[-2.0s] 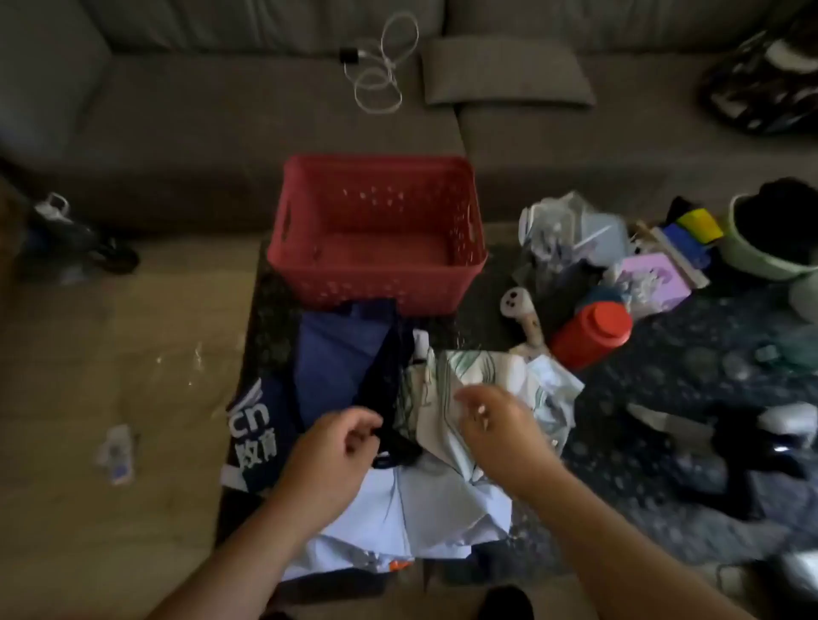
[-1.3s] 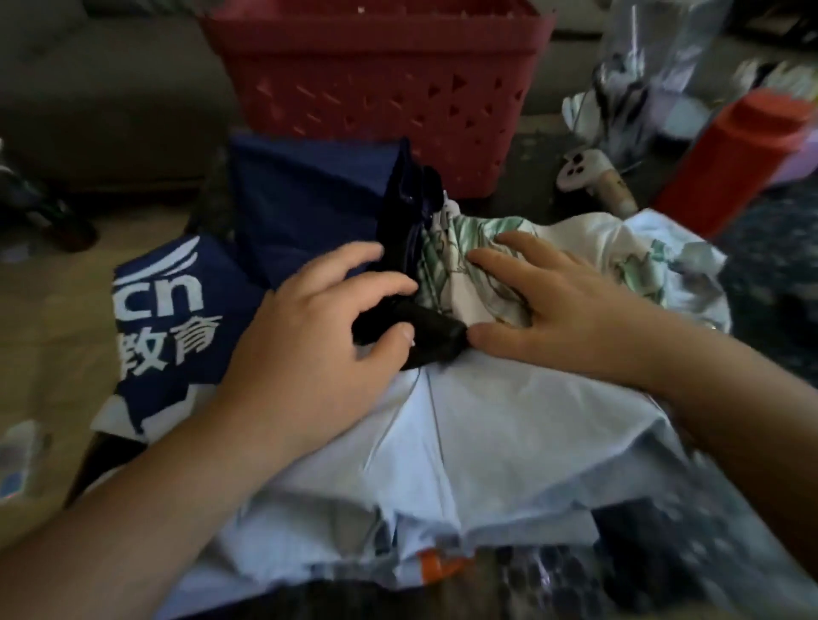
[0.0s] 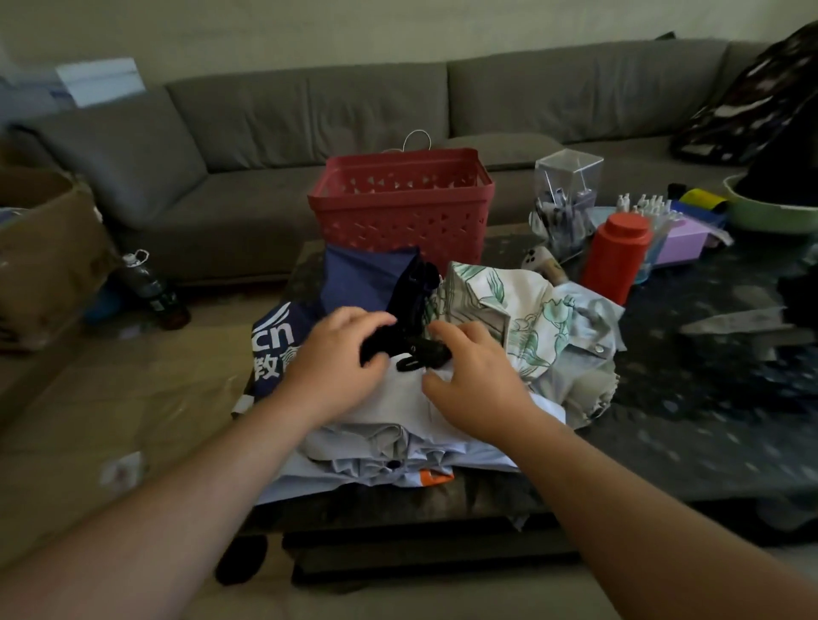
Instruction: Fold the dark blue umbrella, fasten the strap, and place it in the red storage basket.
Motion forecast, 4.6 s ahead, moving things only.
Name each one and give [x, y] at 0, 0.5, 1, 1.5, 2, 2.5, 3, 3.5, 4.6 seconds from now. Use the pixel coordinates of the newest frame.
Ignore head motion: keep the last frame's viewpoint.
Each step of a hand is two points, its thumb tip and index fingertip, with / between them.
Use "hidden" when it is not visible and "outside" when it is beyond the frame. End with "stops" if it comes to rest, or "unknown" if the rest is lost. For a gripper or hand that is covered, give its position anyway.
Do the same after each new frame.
dark blue folding umbrella: [351, 294] [351, 294] [349, 291] [358, 160] [452, 144] [459, 135] [510, 136] [444, 237] [468, 133]
left hand: [385, 352]/[392, 318] [415, 386]/[417, 361] [320, 297]/[307, 271] [281, 174]/[262, 110] [193, 129]/[165, 15] [407, 159]/[391, 105] [397, 167]/[345, 67] [420, 47]/[408, 19] [306, 57]/outside
right hand: [427, 374]/[431, 324] [412, 350]/[423, 347] [398, 333]/[418, 343] [425, 270]/[431, 258] [495, 259]/[475, 289] [521, 248]/[490, 279] [536, 263]/[525, 274] [575, 265]/[543, 269] [557, 257]/[534, 261]

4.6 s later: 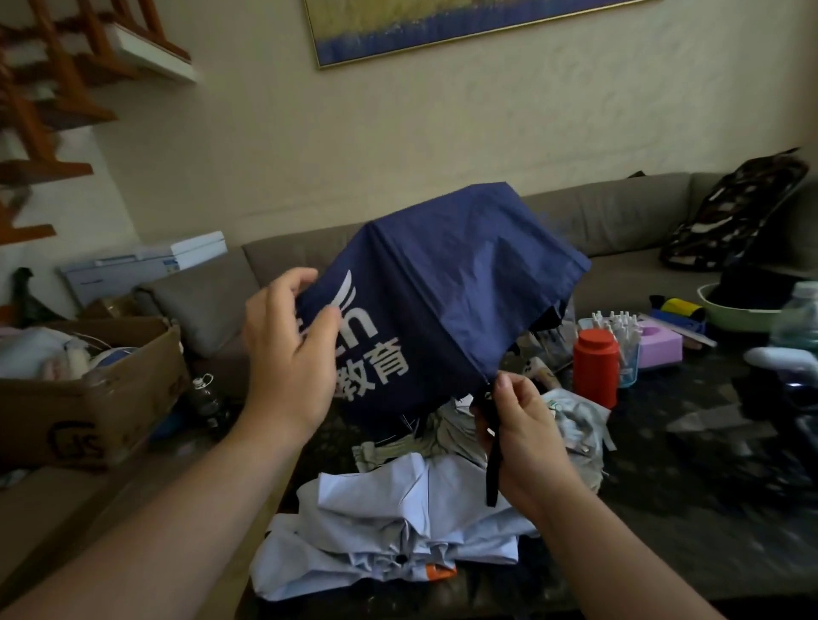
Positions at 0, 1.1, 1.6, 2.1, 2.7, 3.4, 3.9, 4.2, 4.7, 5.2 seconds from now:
dark blue folding umbrella: [435, 300] [402, 307] [339, 370] [364, 362] [418, 311] [421, 336] [387, 366] [416, 341] [384, 333] [355, 348]
left hand: [330, 303]/[322, 269] [316, 305]/[355, 301] unknown
right hand: [494, 377]/[479, 381] [443, 432]/[443, 394] [422, 411]/[425, 417] [438, 405]/[438, 422] [453, 400]/[451, 422] [492, 383]/[458, 406] [478, 442]/[461, 428] [423, 443]/[440, 432] [388, 468]/[392, 445] [418, 441]/[460, 466]

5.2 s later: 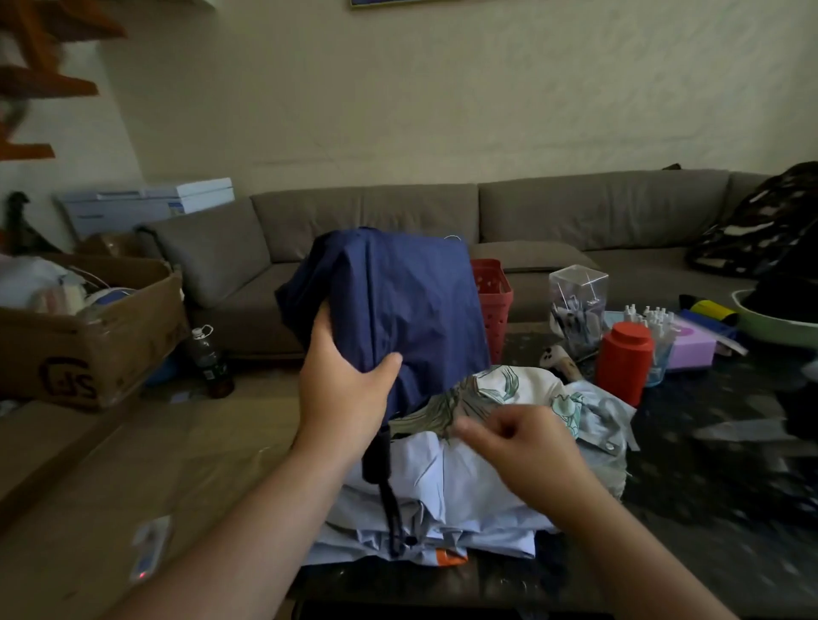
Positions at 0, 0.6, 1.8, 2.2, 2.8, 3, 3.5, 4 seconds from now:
dark blue folding umbrella: [390, 313] [502, 336] [474, 354] [431, 376] [427, 398] [425, 406] [452, 453] [484, 474]
left hand: [399, 347]/[333, 287] [504, 395]/[502, 319] [452, 357]/[375, 296] [423, 356]/[372, 284] unknown
right hand: [452, 424]/[496, 455] [489, 367]/[480, 367] [444, 377]/[398, 388] [461, 386]/[483, 325] [517, 388]/[531, 356] [528, 387]/[521, 368] [469, 336]/[476, 290] [453, 386]/[458, 369]

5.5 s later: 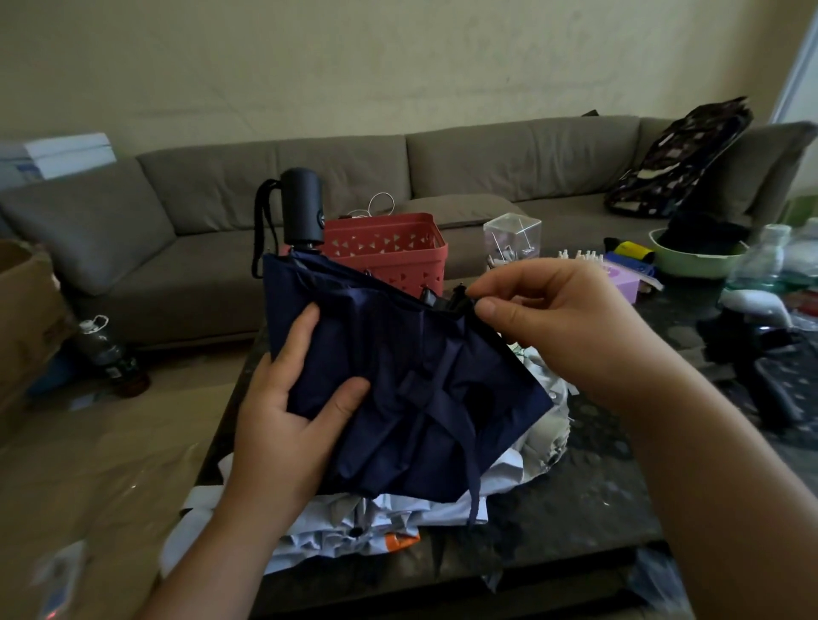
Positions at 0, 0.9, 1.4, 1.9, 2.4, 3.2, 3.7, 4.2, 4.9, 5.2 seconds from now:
dark blue folding umbrella: [383, 384] [413, 410] [394, 385] [376, 382] [413, 402] [372, 389] [400, 396] [397, 395] [332, 395] [363, 389]
left hand: [363, 389]/[314, 307] [420, 450]/[362, 361] [414, 447]/[330, 336] [394, 432]/[295, 336] [404, 451]/[344, 368] [382, 427]/[332, 335] [393, 431]/[336, 369] [396, 439]/[334, 363] [383, 423]/[282, 349] [368, 433]/[293, 345]
right hand: [475, 309]/[470, 298] [407, 293]/[378, 254] [516, 281]/[504, 275] [511, 330]/[492, 324] [474, 317]/[469, 317] [402, 307]/[389, 297] [485, 279]/[482, 275] [461, 314]/[463, 314] [360, 356]/[321, 355] [448, 277]/[433, 275]

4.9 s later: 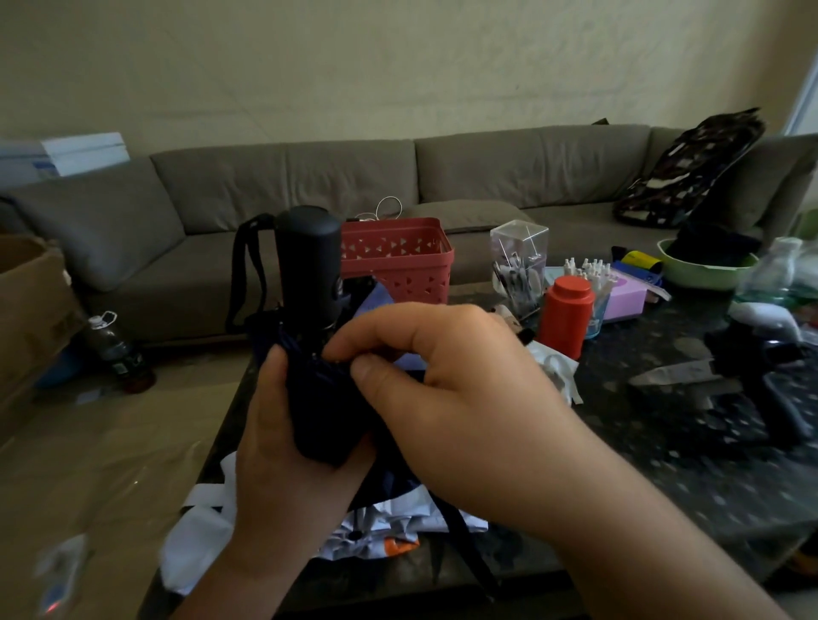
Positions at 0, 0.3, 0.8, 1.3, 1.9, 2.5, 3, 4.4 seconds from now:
dark blue folding umbrella: [335, 396] [366, 392] [396, 412] [407, 421] [412, 424] [372, 423] [365, 389] [367, 437]
left hand: [385, 427]/[287, 350] [370, 435]/[298, 346] [400, 452]/[344, 359] [391, 454]/[360, 385] [393, 473]/[353, 383] [392, 420]/[311, 323] [370, 392]/[270, 311] [380, 424]/[346, 330]
right hand: [364, 358]/[325, 356] [454, 282]/[438, 280] [453, 306]/[453, 313] [440, 328]/[452, 351] [431, 335]/[439, 359] [373, 375]/[345, 349] [463, 288]/[451, 282] [397, 406]/[396, 395]

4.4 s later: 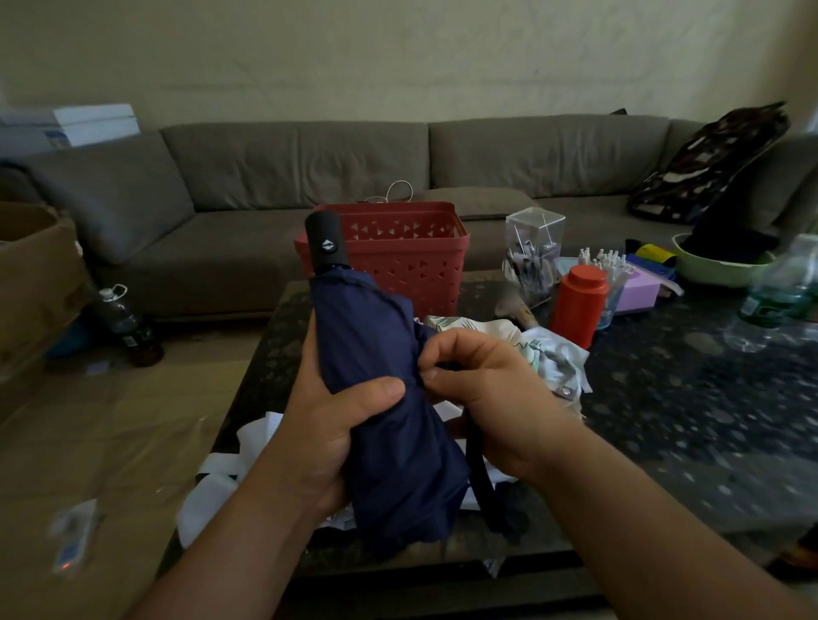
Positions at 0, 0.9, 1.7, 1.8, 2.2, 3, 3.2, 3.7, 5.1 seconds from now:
dark blue folding umbrella: [390, 409] [381, 401] [397, 394] [399, 396] [391, 401] [409, 400] [404, 397] [382, 380] [402, 395]
left hand: [403, 396]/[370, 305] [387, 342]/[352, 281] [387, 327]/[345, 248] [390, 330]/[354, 252] [386, 319]/[303, 246] [429, 366]/[388, 285] [411, 371]/[376, 292] [395, 374]/[366, 300] [410, 394]/[391, 310]
right hand: [419, 381]/[420, 369] [415, 365]/[405, 368] [410, 367]/[400, 367] [409, 368]/[392, 368] [412, 365]/[401, 380] [419, 345]/[419, 360] [422, 340]/[452, 371] [471, 317]/[472, 341] [460, 326]/[460, 311]

